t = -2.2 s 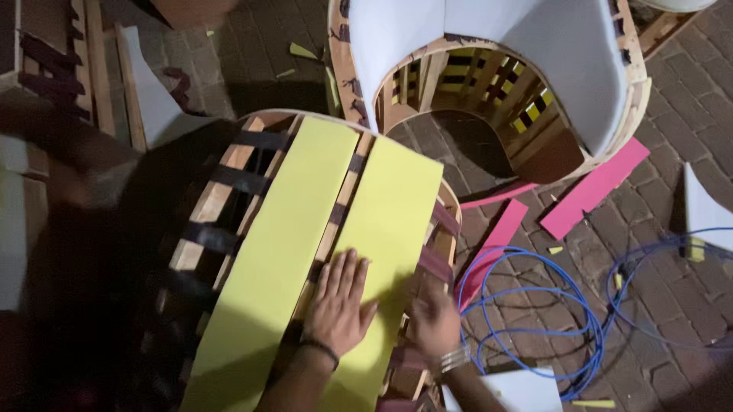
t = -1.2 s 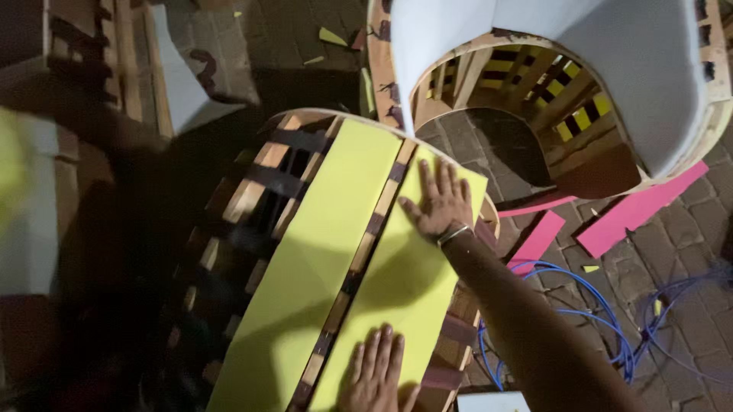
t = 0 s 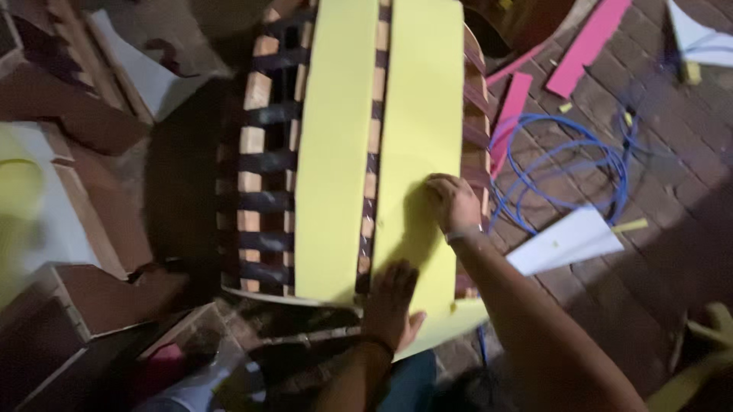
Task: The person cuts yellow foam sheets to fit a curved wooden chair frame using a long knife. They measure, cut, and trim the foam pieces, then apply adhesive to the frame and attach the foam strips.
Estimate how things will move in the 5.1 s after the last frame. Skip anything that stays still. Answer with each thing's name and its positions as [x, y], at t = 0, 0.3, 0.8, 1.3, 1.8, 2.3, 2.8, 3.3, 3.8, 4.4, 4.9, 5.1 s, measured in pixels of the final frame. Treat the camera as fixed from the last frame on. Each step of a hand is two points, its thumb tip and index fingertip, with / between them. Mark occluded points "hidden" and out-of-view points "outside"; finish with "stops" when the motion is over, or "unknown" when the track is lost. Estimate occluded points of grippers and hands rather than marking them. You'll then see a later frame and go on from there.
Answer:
long metal blade: hidden hidden hidden outside outside outside outside [395, 279] [390, 261] [396, 258] [421, 259] [443, 281]
wide yellow foam piece: [441, 328] [441, 328] [441, 328] [441, 328] [441, 328] [441, 328] [441, 328] [383, 297] [379, 288] [380, 286] [384, 283] [384, 292]
left hand: [422, 318]/[410, 272] [414, 325]/[406, 280] outside outside outside outside outside [354, 296]/[342, 284] [354, 268]/[349, 276] [353, 266]/[348, 272] [355, 282]/[346, 287] [364, 306]/[352, 308]
right hand: [439, 193]/[432, 182] [502, 350]/[501, 339] outside outside outside outside outside [454, 324]/[449, 312] [439, 267]/[428, 261] [446, 264]/[430, 254] [482, 281]/[469, 265] [541, 334]/[535, 311]

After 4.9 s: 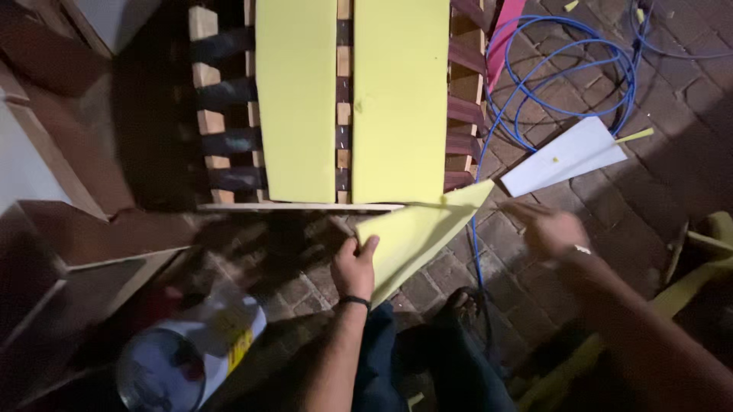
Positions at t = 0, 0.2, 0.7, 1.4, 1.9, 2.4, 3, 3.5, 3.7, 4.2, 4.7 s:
long metal blade: [452, 205] [482, 231] [590, 323] outside outside outside [593, 15] outside outside outside outside
wide yellow foam piece: [412, 237] [416, 252] outside outside outside hidden hidden hidden hidden hidden hidden
left hand: [376, 237]/[363, 244] [389, 267]/[374, 269] [492, 401]/[480, 375] outside outside [442, 274]/[443, 277] [416, 72]/[398, 41] outside outside outside outside
right hand: [533, 229]/[516, 210] [608, 290]/[601, 262] [523, 399]/[533, 379] outside outside outside [557, 117]/[577, 91] outside outside outside outside

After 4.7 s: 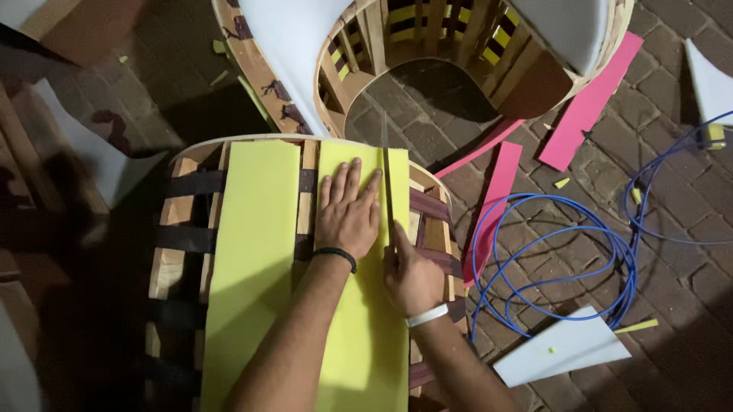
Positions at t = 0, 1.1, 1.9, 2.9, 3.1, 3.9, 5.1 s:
long metal blade: [387, 177] [389, 271] [380, 404] outside [450, 392] [573, 309] [448, 219]
long narrow yellow foam strip: hidden hidden [389, 386] [389, 312] [392, 295] [649, 384] [649, 384]
left hand: [374, 204]/[375, 170] [375, 310]/[369, 271] [367, 411]/[365, 366] outside/[352, 375] outside/[353, 374] [369, 322]/[346, 274] [380, 203]/[376, 172]
right hand: [390, 249]/[396, 221] [382, 360]/[393, 328] outside outside outside [523, 386]/[528, 382] [456, 303]/[455, 298]

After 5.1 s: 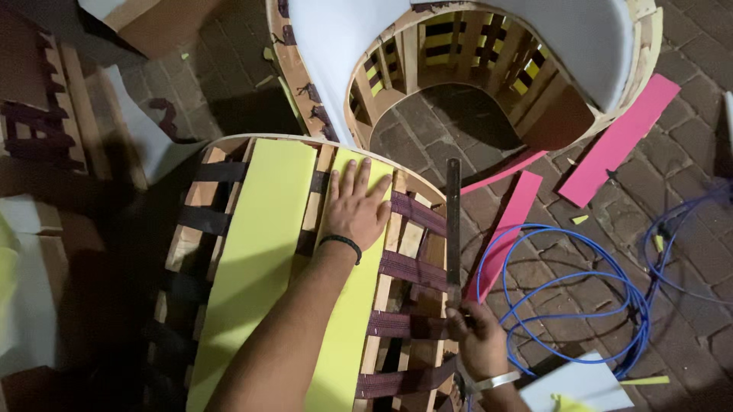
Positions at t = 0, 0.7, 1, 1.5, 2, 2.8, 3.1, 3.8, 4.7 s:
long metal blade: [454, 229] [398, 340] [372, 410] [360, 402] outside outside [402, 369] outside outside
left hand: [387, 202]/[387, 172] [355, 402]/[353, 356] outside outside outside outside outside/[341, 405] outside/[341, 394] outside
right hand: [451, 314]/[451, 310] outside/[391, 405] outside outside outside outside outside outside outside

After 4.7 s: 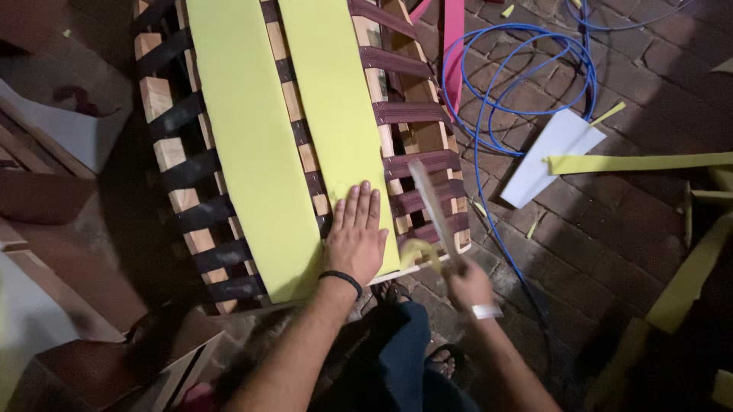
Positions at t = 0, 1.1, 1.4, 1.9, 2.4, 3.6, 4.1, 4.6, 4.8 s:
long metal blade: [433, 212] outside outside outside outside outside [252, 252] [252, 254] [276, 258]
wide yellow foam piece: hidden outside outside outside outside outside [162, 355] [231, 288] [252, 274]
small yellow foam sliver: [419, 251] [447, 273] [447, 273] [447, 273] [447, 273] hidden hidden hidden hidden
left hand: [386, 229]/[374, 190] [458, 284]/[450, 253] [562, 256]/[551, 230] [732, 333]/[714, 308] [713, 357]/[676, 330] outside [264, 353]/[265, 336] [253, 320]/[260, 327] [285, 310]/[286, 317]
right hand: [445, 268]/[450, 259] outside outside outside outside outside [271, 300]/[266, 293] [287, 282]/[285, 284] [302, 279]/[301, 283]

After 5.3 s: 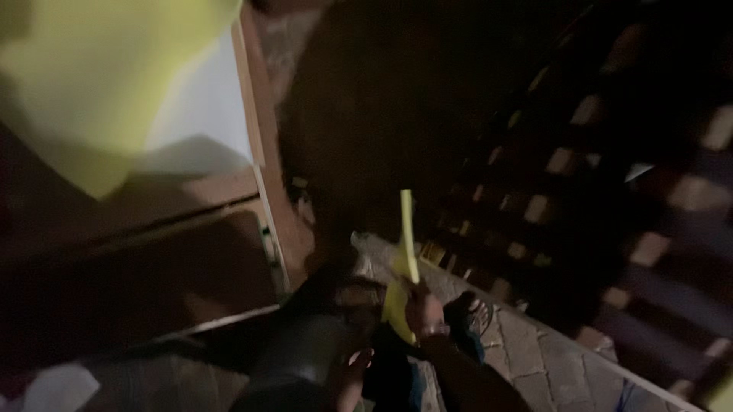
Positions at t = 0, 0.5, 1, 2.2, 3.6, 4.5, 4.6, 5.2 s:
long metal blade: [502, 298] [628, 302] [716, 329] outside outside outside outside outside
wide yellow foam piece: [403, 269] [535, 207] outside outside outside outside outside outside
left hand: [373, 360]/[354, 348] [576, 152]/[579, 51] outside outside outside outside outside outside
right hand: [414, 293]/[402, 286] [561, 307]/[551, 290] [647, 295]/[650, 277] outside outside outside outside [705, 169]/outside

